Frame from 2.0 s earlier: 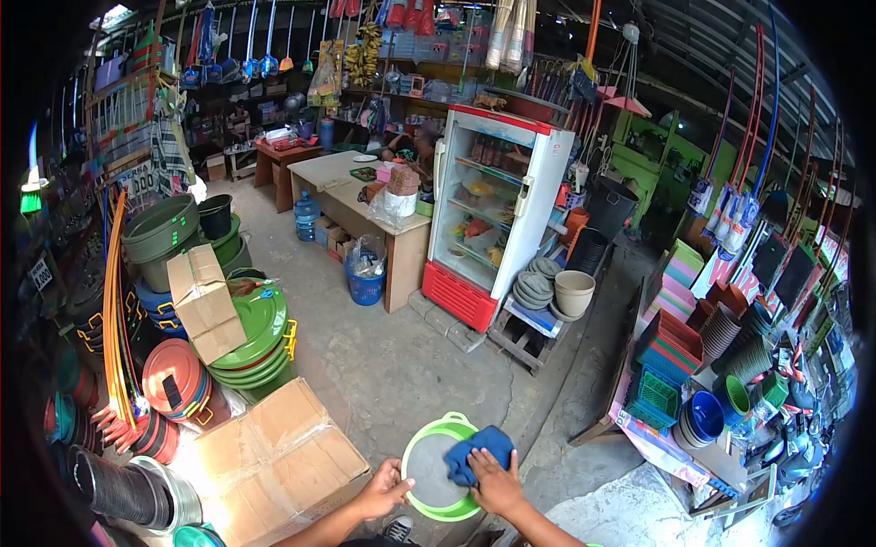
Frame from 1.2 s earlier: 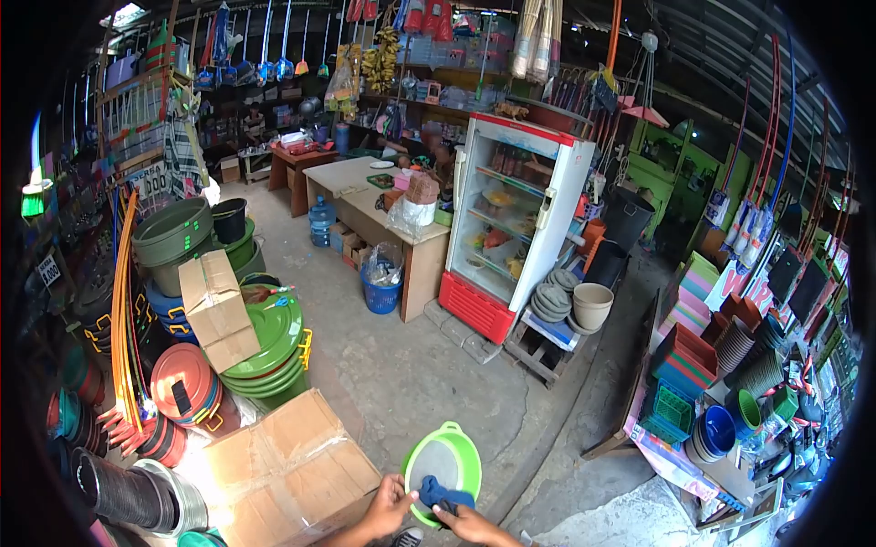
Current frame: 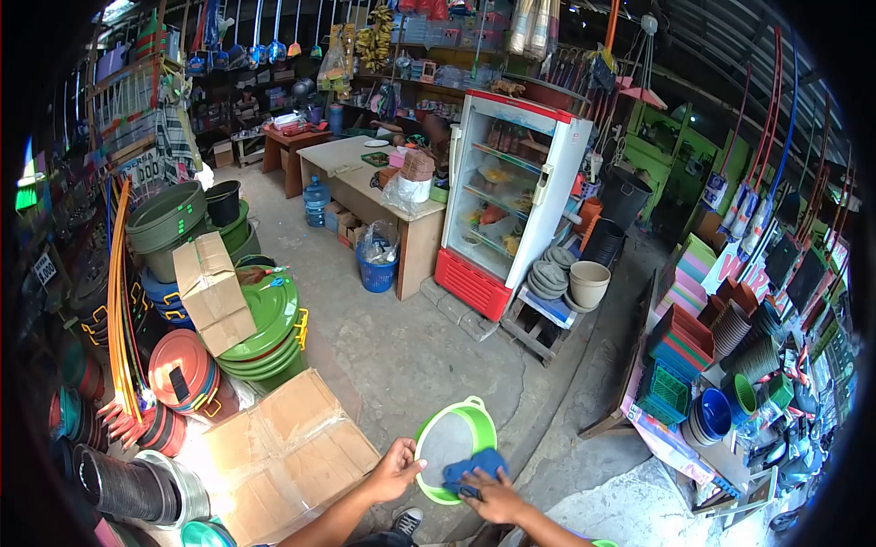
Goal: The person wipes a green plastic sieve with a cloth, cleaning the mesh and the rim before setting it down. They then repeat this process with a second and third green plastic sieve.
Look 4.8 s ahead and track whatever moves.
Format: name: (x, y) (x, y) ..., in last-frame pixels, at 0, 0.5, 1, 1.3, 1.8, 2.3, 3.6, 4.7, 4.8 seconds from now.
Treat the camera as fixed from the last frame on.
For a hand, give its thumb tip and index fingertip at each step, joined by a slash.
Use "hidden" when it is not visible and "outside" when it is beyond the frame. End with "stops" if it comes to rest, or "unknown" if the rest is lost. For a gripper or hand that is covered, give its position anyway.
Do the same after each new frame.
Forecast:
green plastic sieve: (454, 451) (479, 478) (493, 452) (512, 456) (538, 453) (541, 462) (556, 476) (533, 478) (552, 475)
blue cloth: (474, 469) (489, 461) (556, 476) (503, 505) (547, 496) (569, 494) (580, 510) (571, 499) (538, 498)
left hand: (427, 462)/(419, 449) (452, 491)/(447, 478) (454, 465)/(448, 451) (468, 469)/(465, 454) (516, 510)/(509, 493) (494, 510)/(502, 497) (502, 511)/(516, 506) (510, 510)/(510, 503) (517, 492)/(518, 490)
right hand: (460, 502)/(462, 480) (529, 441)/(501, 437) (540, 497)/(554, 475) (488, 527)/(492, 492) (532, 513)/(531, 495) (563, 512)/(560, 502) (575, 527)/(572, 516) (552, 524)/(581, 487) (514, 531)/(537, 488)

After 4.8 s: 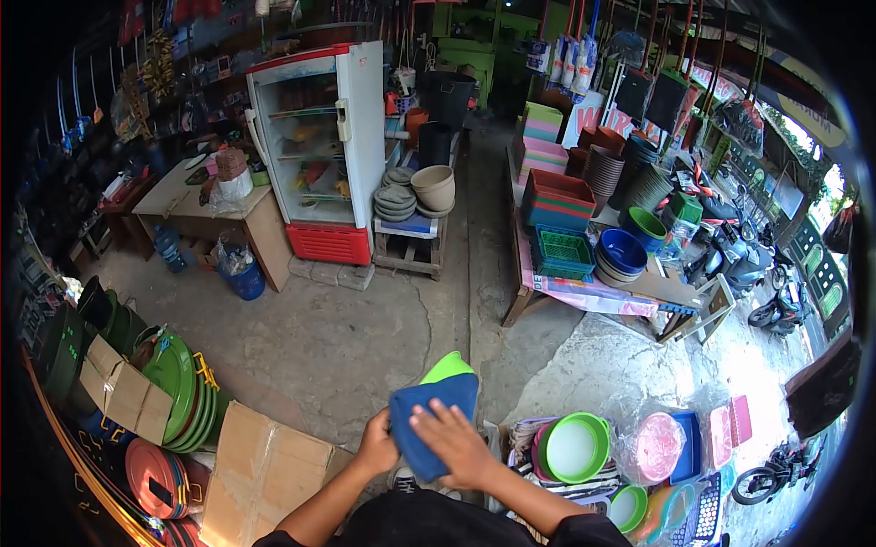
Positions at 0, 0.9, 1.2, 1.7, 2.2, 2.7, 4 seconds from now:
green plastic sieve: (441, 390) (401, 380) (413, 366) (521, 436) (608, 456) (594, 493) (562, 498)
blue cloth: (433, 421) (461, 353) (479, 338) (539, 438) (581, 508) (651, 503) (577, 508)
left hand: (414, 422)/(418, 420) (330, 370)/(369, 374) (341, 348)/(381, 359) (500, 408)/(526, 415) (576, 435)/(591, 434) (545, 458)/(564, 469) (571, 468)/(571, 482)
right hand: (434, 462)/(420, 413) (453, 357)/(455, 344) (464, 350)/(471, 329) (501, 473)/(513, 430) (535, 530)/(564, 504) (638, 518)/(652, 491) (546, 524)/(580, 498)

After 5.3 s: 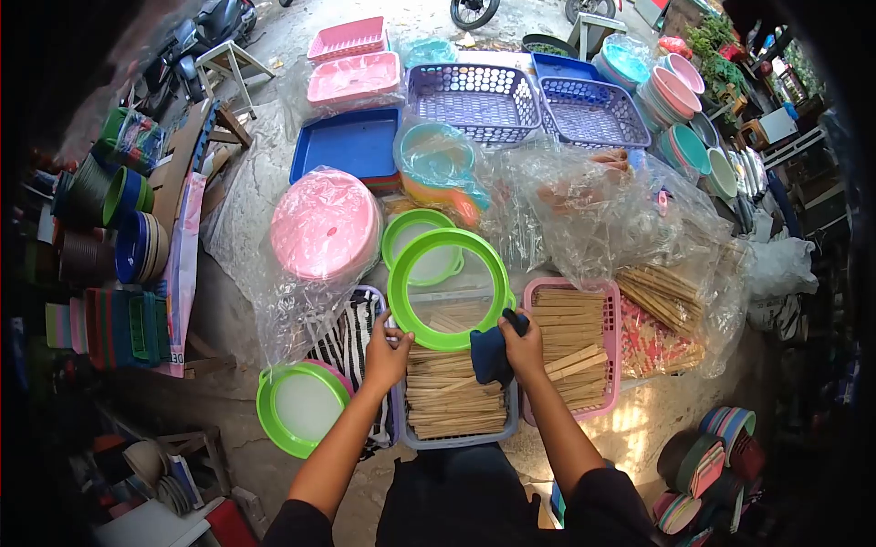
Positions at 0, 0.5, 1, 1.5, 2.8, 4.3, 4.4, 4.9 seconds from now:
green plastic sieve: (448, 289) (428, 244) (423, 244) (422, 243) (420, 245) (415, 253) stops
blue cloth: (493, 350) (474, 286) (471, 288) (471, 289) (473, 288) (359, 433) (354, 428) (348, 423)
left hand: (410, 337)/(390, 313) (401, 277)/(382, 261) (395, 275)/(378, 260) (393, 274)/(377, 255) (394, 274)/(379, 258) (279, 448)/(262, 441) (277, 443)/(260, 436) (284, 439)/(275, 437)
right hand: (501, 320)/(505, 314) (468, 263)/(477, 259) (462, 263)/(469, 264) (460, 263)/(468, 264) (466, 264)/(468, 255) (338, 414)/(351, 403) (330, 408)/(346, 392) (332, 407)/(348, 392)

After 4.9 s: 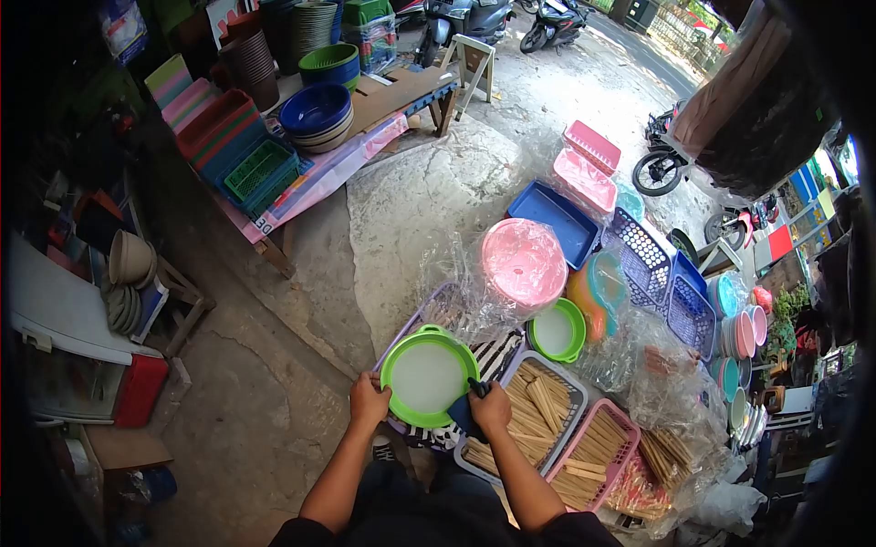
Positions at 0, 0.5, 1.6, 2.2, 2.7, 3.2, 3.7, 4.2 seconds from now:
green plastic sieve: (428, 377) (429, 377) (429, 376) (423, 387) (377, 395) (350, 433) (308, 439) (310, 432)
blue cloth: (468, 412) (466, 409) (463, 403) (481, 420) (346, 431) (350, 425) (385, 433) (391, 486)
left hand: (388, 388)/(377, 379) (388, 388)/(378, 380) (389, 390)/(380, 380) (379, 388)/(373, 384) (307, 424)/(293, 385) (274, 456)/(280, 410) (243, 470)/(242, 419) (257, 473)/(240, 424)
right hand: (470, 392)/(487, 389) (470, 392)/(482, 387) (467, 392)/(481, 387) (487, 398)/(496, 395) (349, 472)/(329, 424) (334, 455)/(309, 406) (389, 460)/(376, 426) (463, 511)/(413, 468)

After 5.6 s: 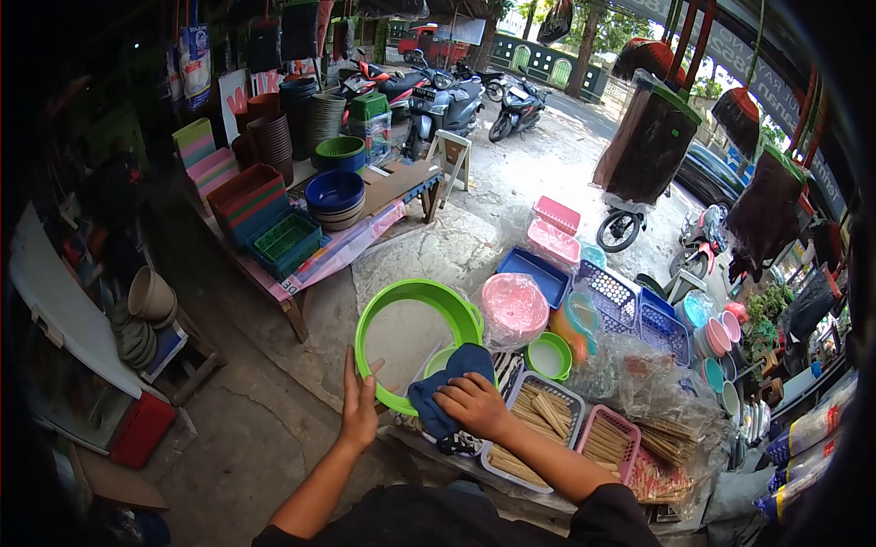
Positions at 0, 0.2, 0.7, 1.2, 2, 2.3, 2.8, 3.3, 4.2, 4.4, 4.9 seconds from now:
green plastic sieve: (418, 345) (424, 341) (433, 338) (439, 352) (451, 379) (429, 403) (417, 374) (423, 364) (442, 402) (448, 394) (455, 408)
blue cloth: (450, 388) (440, 399) (466, 388) (493, 372) (429, 397) (453, 358) (408, 384) (465, 398) (499, 380) (462, 424) (524, 395)
left hand: (365, 375)/(368, 360) (383, 383)/(394, 364) (408, 387)/(383, 357) (396, 366)/(375, 321) (371, 366)/(427, 370) (357, 379)/(420, 384) (347, 354)/(403, 356) (356, 369)/(377, 366) (380, 378)/(413, 380) (394, 379)/(417, 378) (417, 406)/(424, 398)
right hand: (449, 410)/(436, 397) (441, 416)/(427, 400) (466, 407)/(454, 392) (497, 395)/(486, 388) (438, 447)/(405, 400) (444, 400)/(437, 358) (400, 439)/(385, 385) (449, 428)/(467, 383) (485, 420)/(496, 373) (444, 474)/(435, 418) (512, 418)/(526, 386)

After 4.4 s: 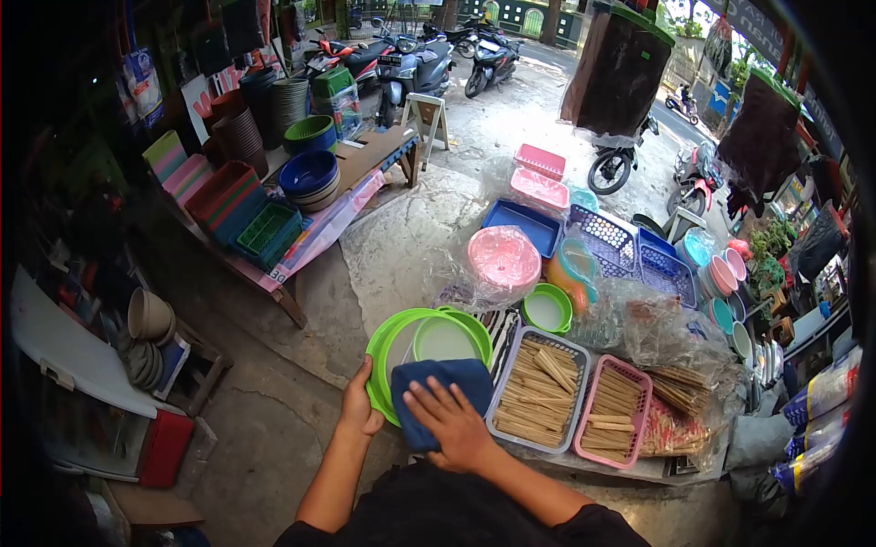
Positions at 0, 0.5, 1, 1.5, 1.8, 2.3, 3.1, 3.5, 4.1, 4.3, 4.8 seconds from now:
green plastic sieve: (426, 366) (435, 381) (431, 394) (442, 385) (459, 386) (520, 380) (557, 307) (549, 307) stops
blue cloth: (441, 398) (506, 360) (506, 372) (487, 410) (508, 422) (577, 400) (582, 332) (572, 331) (577, 330) (593, 332) (546, 367)
left hand: (366, 358)/(393, 352) (394, 383)/(402, 372) (386, 397)/(396, 389) (454, 429)/(447, 416) (474, 446)/(474, 429) (478, 387)/(473, 378) (545, 316)/(532, 308) (537, 319)/(522, 299) (536, 321)/(522, 303) (543, 321)/(529, 307) (521, 340)/(518, 331)
right hand: (430, 452)/(409, 395) (495, 386)/(507, 350) (514, 360)/(508, 360) (479, 395)/(493, 379) (503, 405)/(509, 396) (568, 387)/(573, 376) (581, 326)/(585, 320) (571, 326)/(575, 319) (577, 327)/(581, 321) (592, 328)/(598, 323) (540, 359)/(543, 354)

